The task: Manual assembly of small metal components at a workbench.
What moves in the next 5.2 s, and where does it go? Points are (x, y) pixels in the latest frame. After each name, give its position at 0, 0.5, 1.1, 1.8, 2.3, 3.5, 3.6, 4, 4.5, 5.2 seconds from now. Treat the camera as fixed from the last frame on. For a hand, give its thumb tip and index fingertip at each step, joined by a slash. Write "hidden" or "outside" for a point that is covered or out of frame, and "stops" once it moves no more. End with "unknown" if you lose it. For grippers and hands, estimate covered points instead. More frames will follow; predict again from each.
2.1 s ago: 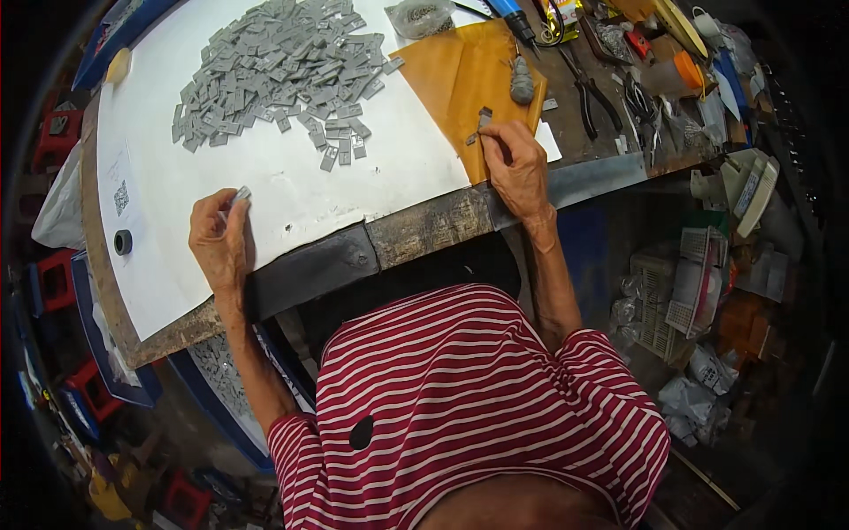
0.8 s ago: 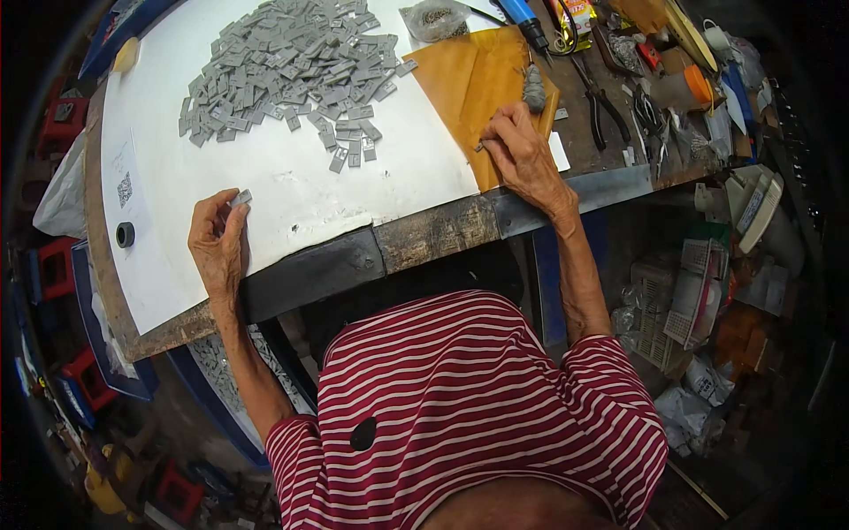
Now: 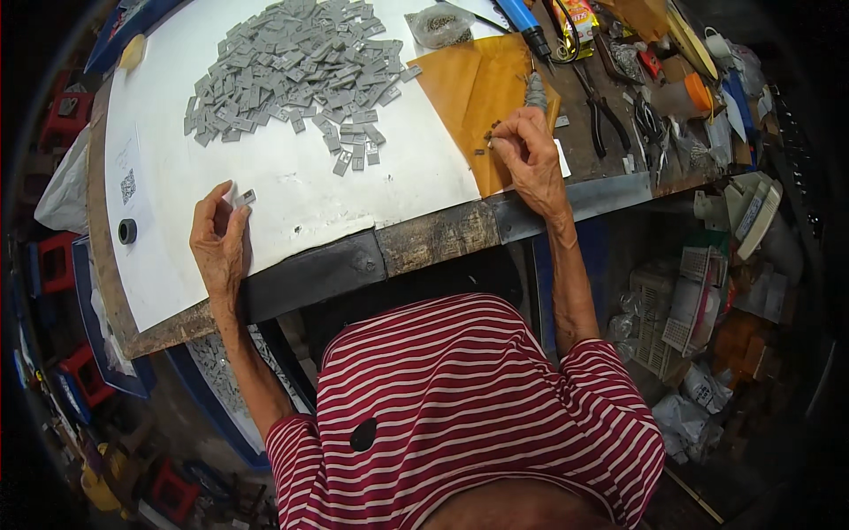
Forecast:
small metal clip: (490, 143) (427, 175) (415, 180) (401, 171) (401, 177) (403, 183) (403, 183) (404, 188) stops
left hand: (241, 207)/(232, 189) (404, 190)/(406, 179) (407, 184)/(412, 186) (395, 178)/(404, 181) (389, 187)/(403, 188) (394, 200)/(392, 181) (396, 198)/(395, 182) (399, 198)/(394, 188) (396, 191)/(404, 191) (398, 193)/(404, 205)
right hand: (499, 142)/(500, 136) (444, 175)/(440, 169) (426, 184)/(423, 175) (410, 165)/(411, 167) (409, 172)/(406, 177) (410, 180)/(409, 188) (411, 180)/(410, 187) (411, 184)/(412, 191) stops

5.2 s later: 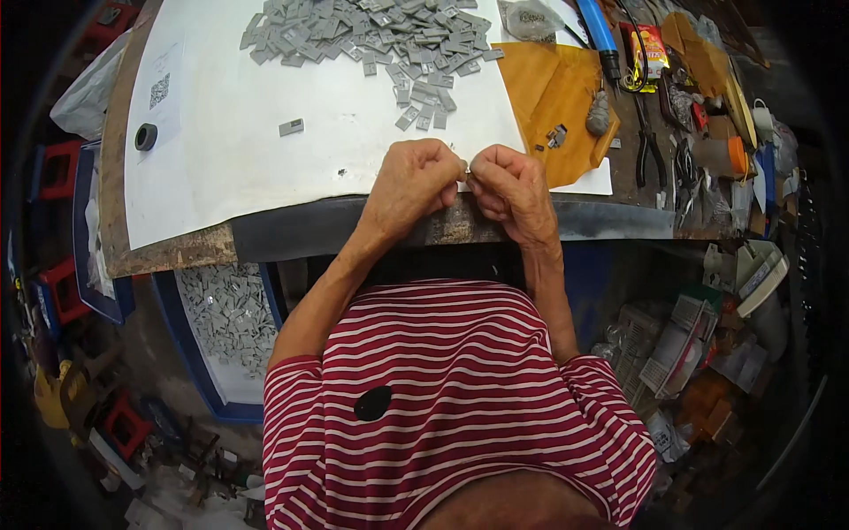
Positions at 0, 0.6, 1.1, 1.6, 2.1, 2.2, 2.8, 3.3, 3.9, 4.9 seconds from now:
grey rectangular plate: (406, 118) (405, 124) (404, 128) (426, 145) (447, 162) (448, 164) (447, 167) (445, 166) (445, 167) (414, 165)
small metal clip: (467, 170) (465, 172) (463, 175) (463, 165) (455, 163) (455, 163) (452, 165) (447, 163) hidden (421, 161)
left hand: (458, 166)/(460, 180) (403, 121)/(395, 116) (397, 136)/(389, 127) (414, 153)/(413, 145) (428, 171)/(436, 167) (430, 173)/(437, 169) (433, 179)/(440, 173) (434, 175)/(435, 171) (435, 176)/(439, 161) (407, 179)/(405, 158)
right hand: (477, 164)/(474, 174) (474, 165)/(473, 175) (470, 170)/(472, 180) (471, 161)/(469, 170) (462, 160)/(464, 169) (463, 160)/(465, 169) (460, 160)/(458, 166) (457, 161)/(454, 163) (454, 161)/(455, 166) (438, 153)/(425, 155)

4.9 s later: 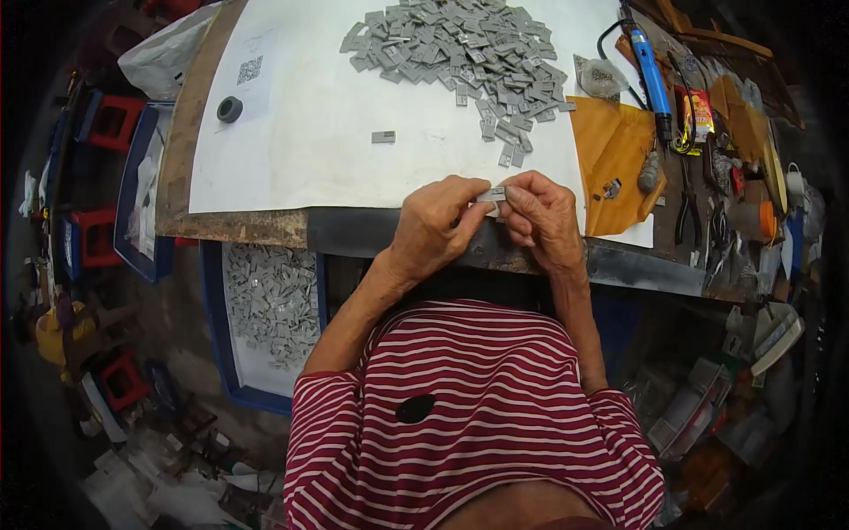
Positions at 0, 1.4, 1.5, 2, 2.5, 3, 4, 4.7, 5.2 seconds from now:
grey rectangular plate: (492, 195) (362, 132) (354, 129) stops
grey rectangular plate: hidden hidden hidden (474, 129) (456, 152) (451, 160) (452, 156) (461, 158) (473, 170)
left hand: (484, 206)/(487, 187) (394, 124)/(399, 103) (446, 127)/(450, 107) (473, 139)/(482, 121) (447, 162)/(457, 141) (442, 169)/(454, 151) (448, 165)/(455, 147) (456, 167)/(463, 147) (460, 175)/(470, 155)
right hand: (515, 188)/(502, 188) (506, 286)/(502, 282) (506, 287)/(502, 281) (527, 273)/(521, 267) (602, 205)/(603, 202) (601, 203)/(604, 198) (610, 206)/(609, 208) (625, 204)/(620, 208) (626, 209)/(625, 204)

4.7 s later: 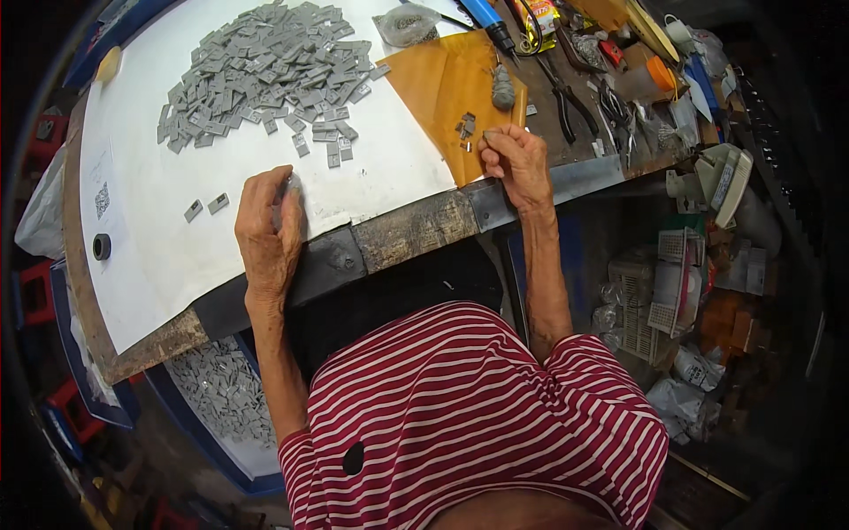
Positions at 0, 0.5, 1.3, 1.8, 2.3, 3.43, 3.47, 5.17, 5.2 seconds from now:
grey rectangular plate: (289, 184) (302, 190) (325, 202) (347, 209) (352, 212) (339, 202) (339, 202) (200, 236) (199, 237)
small metal clip: (484, 138) (483, 140) (369, 185) (357, 203) (358, 205) (348, 193) (346, 193) hidden hidden
left hand: (289, 194)/(286, 172) (296, 200)/(295, 176) (329, 205)/(331, 187) (335, 204)/(350, 194) (341, 205)/(356, 196) (344, 208)/(337, 192) (343, 209)/(337, 193) (199, 247)/(191, 233) (199, 247)/(190, 232)
right hand: (488, 133)/(485, 139) (491, 138)/(489, 133) (380, 186)/(374, 180) (365, 204)/(362, 193) (365, 204)/(364, 193) (354, 187)/(352, 184) (354, 188)/(352, 185) (410, 188)/(396, 183) (410, 187)/(397, 183)

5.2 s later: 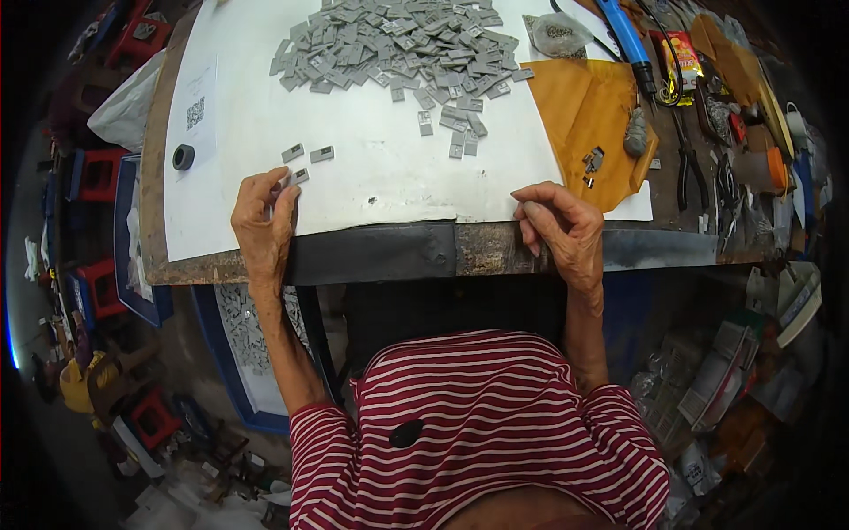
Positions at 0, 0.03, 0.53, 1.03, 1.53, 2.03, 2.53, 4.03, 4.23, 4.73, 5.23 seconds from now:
grey rectangular plate: (424, 123) (424, 123) (425, 117) (420, 128) (418, 140) (445, 149) (481, 179) (492, 185) (488, 190) (493, 199) (494, 200)
small metal clip: hidden hidden (590, 182) (590, 182) (590, 180) (590, 181) (604, 182) (613, 175) (605, 170) (610, 176) (610, 179)
left hand: (293, 187)/(288, 171) (293, 188)/(287, 170) (433, 130)/(425, 108) (410, 138)/(409, 111) (405, 147)/(404, 134) (437, 157)/(438, 144) (476, 185)/(481, 170) (490, 193)/(494, 179) (488, 198)/(489, 183) (491, 203)/(493, 189) (490, 206)/(494, 192)
right hand: (528, 205)/(516, 195) (529, 205)/(517, 195) (588, 201)/(580, 192) (605, 187)/(606, 181) (597, 189)/(601, 182) (596, 192)/(601, 185) (603, 188)/(607, 179) (617, 179)/(616, 166) (611, 175)/(609, 167) stops

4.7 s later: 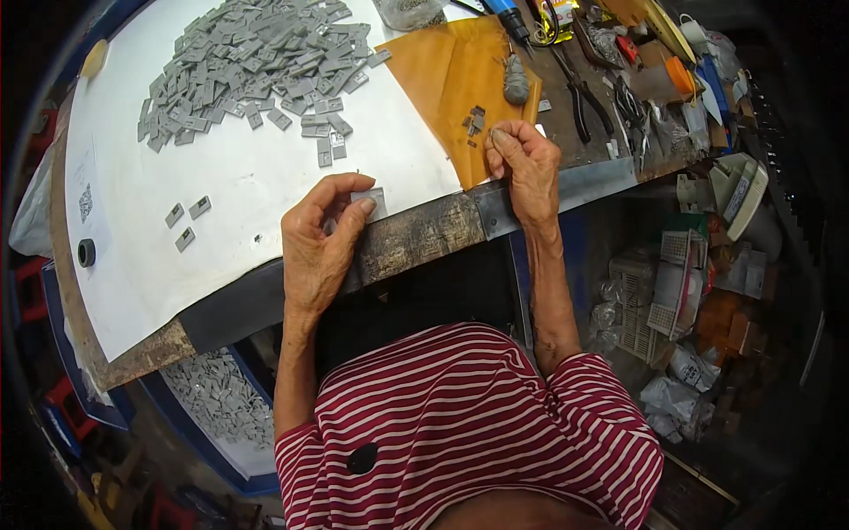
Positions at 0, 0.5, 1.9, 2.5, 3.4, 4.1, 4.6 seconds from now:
small metal clip: (492, 131) (493, 134) (488, 130) (460, 140) (377, 188) stops
right hand: (497, 131)/(491, 130) (498, 133)/(493, 127) (492, 132)/(491, 129) (465, 146)/(462, 143) (389, 189)/(381, 182) (389, 189)/(384, 181) (388, 191)/(388, 181)

